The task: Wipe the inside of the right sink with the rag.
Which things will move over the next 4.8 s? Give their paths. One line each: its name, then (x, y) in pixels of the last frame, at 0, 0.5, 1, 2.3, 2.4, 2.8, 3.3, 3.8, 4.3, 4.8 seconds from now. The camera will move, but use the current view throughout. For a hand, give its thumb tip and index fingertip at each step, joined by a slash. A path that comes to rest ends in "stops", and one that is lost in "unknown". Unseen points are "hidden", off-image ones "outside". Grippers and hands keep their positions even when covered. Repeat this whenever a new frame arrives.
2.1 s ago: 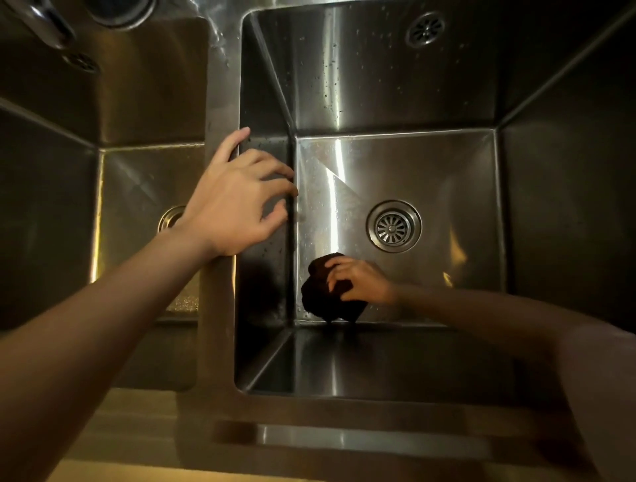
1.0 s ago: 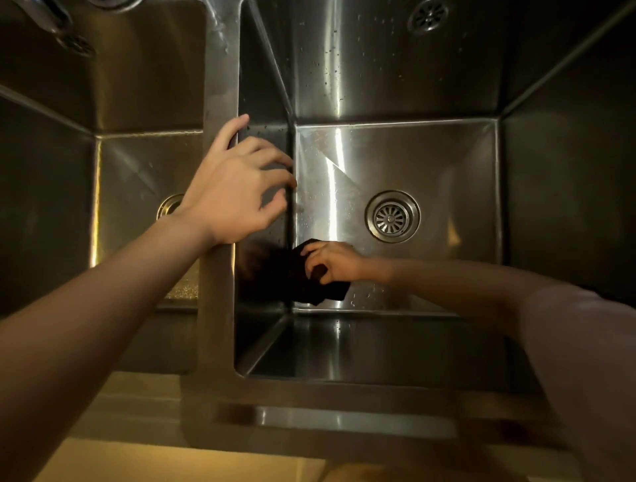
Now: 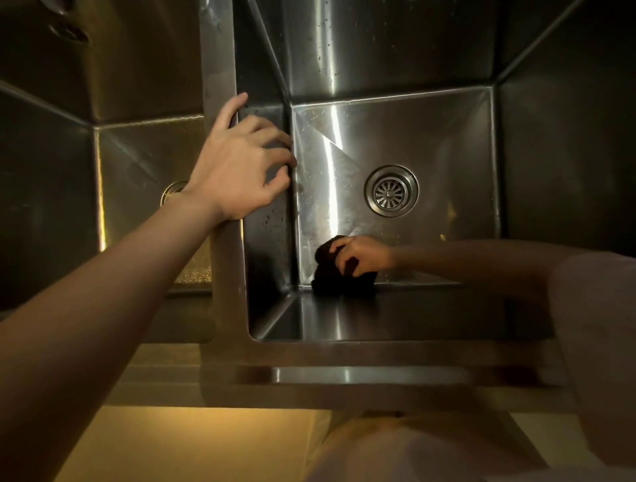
dark maroon rag: (341, 266) (346, 236) (356, 232) (345, 261) (354, 245) (321, 212) (342, 177) (353, 194) (362, 194) (365, 199)
right hand: (357, 276)/(344, 276) (362, 245)/(349, 238) (370, 236)/(358, 228) (362, 268)/(351, 266) (371, 246)/(359, 243) (325, 222)/(314, 211) (355, 179)/(346, 169) (356, 207)/(358, 194) (360, 193)/(393, 197) (360, 187)/(389, 187)

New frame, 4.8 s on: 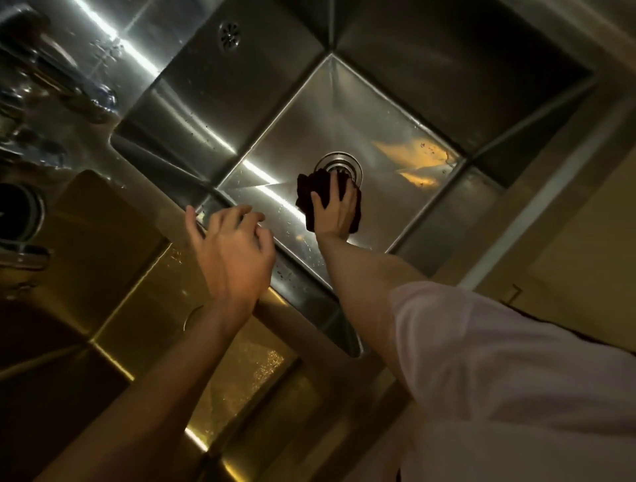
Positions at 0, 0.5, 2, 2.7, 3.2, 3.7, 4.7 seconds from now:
dark maroon rag: (327, 199) (344, 195) (414, 172) (414, 173) (413, 171) (404, 171) (388, 152)
right hand: (316, 194)/(334, 176) (331, 202)/(343, 186) (399, 169)/(412, 171) (405, 165)/(418, 170) (406, 165)/(418, 169) (395, 166)/(406, 169) (378, 151)/(388, 148)

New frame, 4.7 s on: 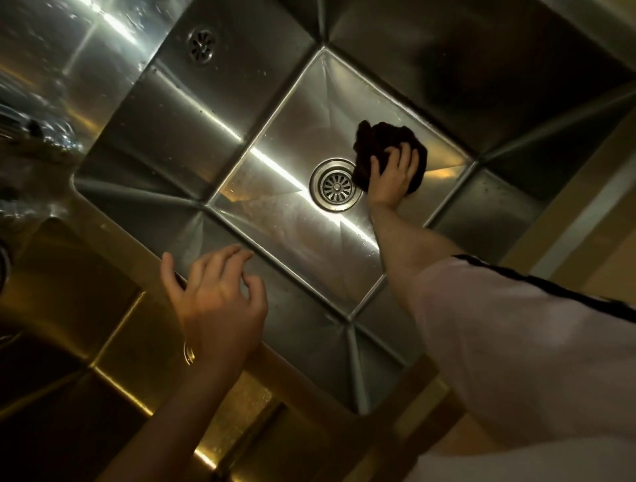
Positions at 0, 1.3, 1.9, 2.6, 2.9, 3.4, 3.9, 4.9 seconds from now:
dark maroon rag: (390, 157) (352, 107) (426, 167) (349, 104) (324, 92) (255, 189) (297, 213) (344, 229)
right hand: (378, 157)/(389, 152) (343, 104)/(354, 90) (423, 163)/(436, 165) (341, 106)/(349, 95) (312, 91)/(317, 76) (246, 202)/(244, 191) (291, 220)/(297, 210) (328, 227)/(356, 207)

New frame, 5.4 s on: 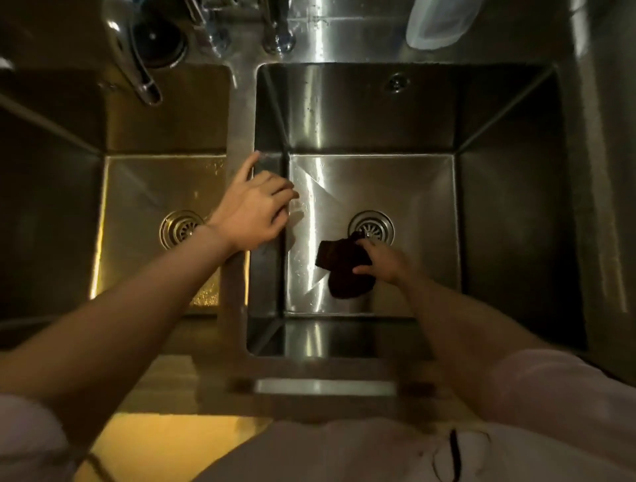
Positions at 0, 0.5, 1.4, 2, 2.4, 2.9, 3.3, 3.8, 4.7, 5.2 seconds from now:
dark maroon rag: (346, 266) (346, 266) (308, 249) (330, 290) (309, 299) (314, 324) (298, 315) (341, 329) (357, 320) (330, 323)
left hand: (285, 211)/(290, 198) (268, 277)/(269, 251) (270, 299)/(256, 270) (265, 300)/(247, 266) (260, 296)/(246, 265) (260, 294)/(247, 265) (260, 293)/(247, 265) (262, 294)/(247, 266) (298, 338)/(291, 321) (298, 339)/(291, 316)
right hand: (354, 270)/(359, 240) (360, 287)/(334, 260) (314, 264)/(297, 239) (338, 304)/(322, 287) (308, 307)/(292, 293) (320, 322)/(296, 313) (306, 312)/(288, 301) (349, 328)/(326, 316) (363, 318)/(344, 306) (335, 320)/(312, 308)

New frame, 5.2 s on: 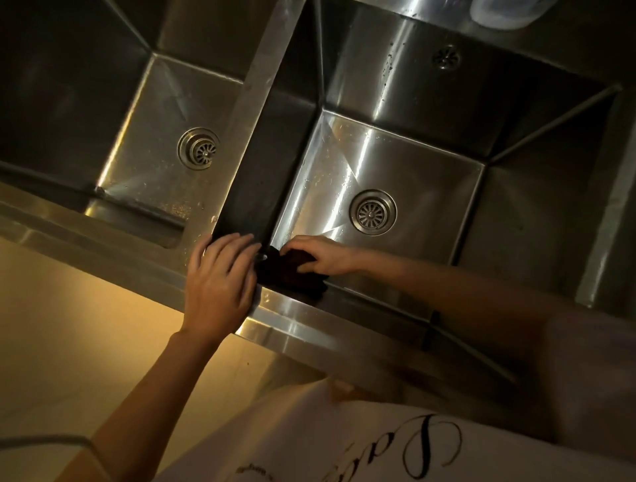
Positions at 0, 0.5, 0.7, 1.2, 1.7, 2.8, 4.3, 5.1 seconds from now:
dark maroon rag: (295, 271) (305, 272) (331, 287) (347, 286) (378, 307) (393, 312) (412, 316) (429, 324)
left hand: (251, 261)/(254, 241) (250, 268)/(249, 250) (249, 268)/(249, 251) (290, 275)/(290, 257) (296, 287)/(295, 269) (301, 291)/(295, 271) stops
right hand: (300, 270)/(284, 252) (309, 272)/(297, 255) (336, 288)/(320, 268) (349, 285)/(337, 267) (380, 312)/(360, 292) (399, 316)/(379, 292) (422, 311)/(399, 298) (440, 314)/(412, 305)

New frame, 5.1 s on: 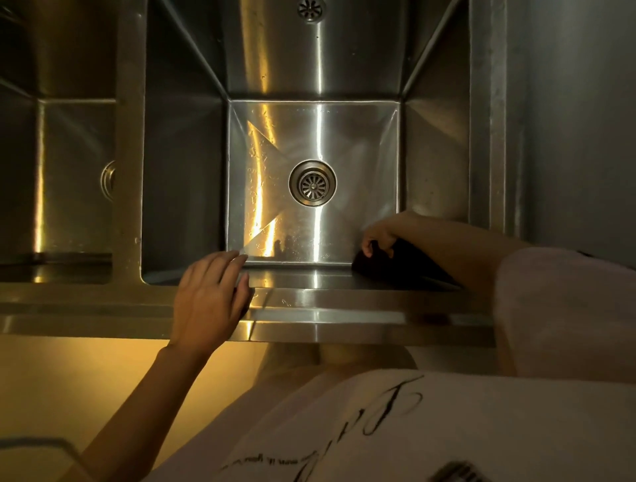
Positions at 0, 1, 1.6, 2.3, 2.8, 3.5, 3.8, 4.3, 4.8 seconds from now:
dark maroon rag: (392, 266) (420, 263) (281, 265) (293, 260) (182, 254) (195, 231) (196, 224) (215, 222) (204, 198)
left hand: (247, 276)/(240, 263) (230, 270)/(225, 255) (212, 257)/(207, 243) (169, 261)/(161, 242) (139, 270)/(127, 244) (145, 272)/(135, 245) stops
right hand: (397, 254)/(373, 255) (418, 257)/(387, 263) (295, 259)/(266, 255) (302, 257)/(280, 253) (200, 255)/(176, 240) (204, 234)/(186, 216) (207, 229)/(188, 212) (226, 223)/(212, 211) (218, 204)/(195, 188)

